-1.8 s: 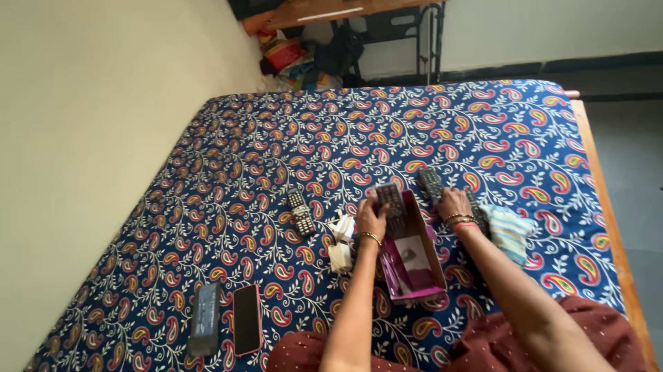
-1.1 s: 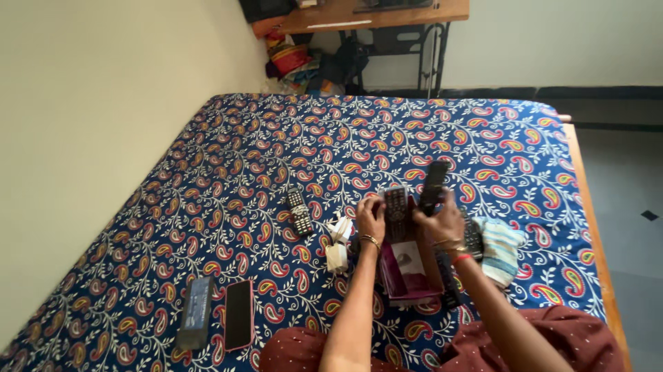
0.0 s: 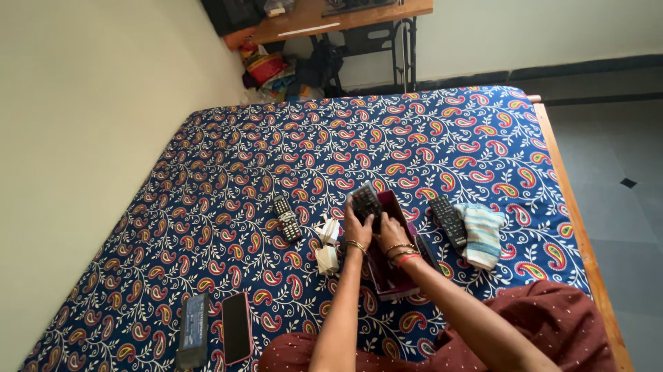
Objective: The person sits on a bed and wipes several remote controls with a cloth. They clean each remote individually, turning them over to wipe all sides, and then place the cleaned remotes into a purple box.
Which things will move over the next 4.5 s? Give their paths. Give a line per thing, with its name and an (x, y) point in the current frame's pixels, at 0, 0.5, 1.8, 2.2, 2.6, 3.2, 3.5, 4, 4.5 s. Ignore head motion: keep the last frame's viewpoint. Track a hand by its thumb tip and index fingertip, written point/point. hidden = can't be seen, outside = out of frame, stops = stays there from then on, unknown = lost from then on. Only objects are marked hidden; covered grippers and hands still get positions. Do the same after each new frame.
black remote control: (449, 221) (444, 217) (371, 213) (369, 215) (370, 221) (366, 224) (361, 210) stops
black remote control: (427, 254) (427, 254) (427, 254) (427, 261) (427, 265) (429, 223) (367, 240) (365, 246) (367, 240)
left hand: (373, 215)/(348, 196) (369, 213)/(348, 196) (363, 208)/(351, 194) (382, 217)/(346, 194) (382, 218)/(346, 194) (376, 219)/(343, 196) (365, 212)/(344, 196) (348, 215)/(346, 199) (354, 217)/(343, 205)
right hand: (373, 231)/(383, 217) (439, 224)/(457, 208) (375, 241)/(385, 218) (385, 225)/(388, 218) (417, 249)/(429, 235) (433, 224)/(452, 201) (379, 243)/(385, 219) (375, 251)/(378, 231) (371, 252)/(382, 224)

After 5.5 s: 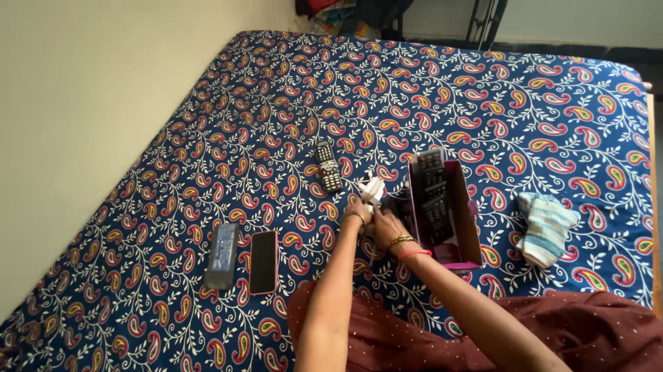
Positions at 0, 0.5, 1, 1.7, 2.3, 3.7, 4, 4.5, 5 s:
cream charger adapter: (369, 214) (406, 201) (448, 227) (440, 232) (442, 246) stops
white charger with cable: (372, 189) (372, 189) (372, 189) (372, 189) (369, 190) (445, 220) (438, 228) (436, 235) (449, 240)
left hand: (373, 208)/(358, 197) (405, 190)/(392, 183) (441, 221)/(431, 222) (429, 219)/(427, 216) (373, 200)/(360, 185) (434, 240)/(429, 212) (427, 233)/(426, 218) (427, 232)/(427, 229) (392, 188)/(391, 182)
right hand: (369, 227)/(375, 207) (394, 217)/(406, 181) (443, 245)/(446, 225) (436, 236)/(436, 211) (427, 218)/(429, 199) (436, 238)/(450, 206) (429, 250)/(445, 218) (431, 248)/(441, 227) (429, 215)/(441, 204)

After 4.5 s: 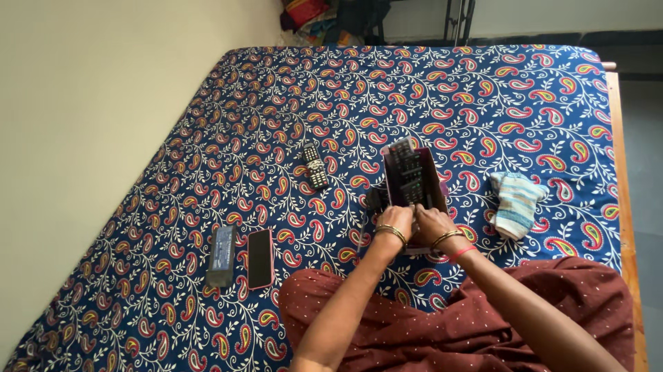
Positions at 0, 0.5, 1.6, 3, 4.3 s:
black charger adapter: (374, 200) (374, 200) (398, 159) hidden hidden
left hand: (408, 222)/(407, 219) (372, 185)/(371, 179) (377, 168)/(363, 156) (425, 232)/(418, 218) (441, 217)/(413, 165)
right hand: (411, 235)/(419, 215) (404, 203)/(414, 193) (392, 176)/(391, 148) (441, 239)/(439, 217) (481, 215)/(488, 191)

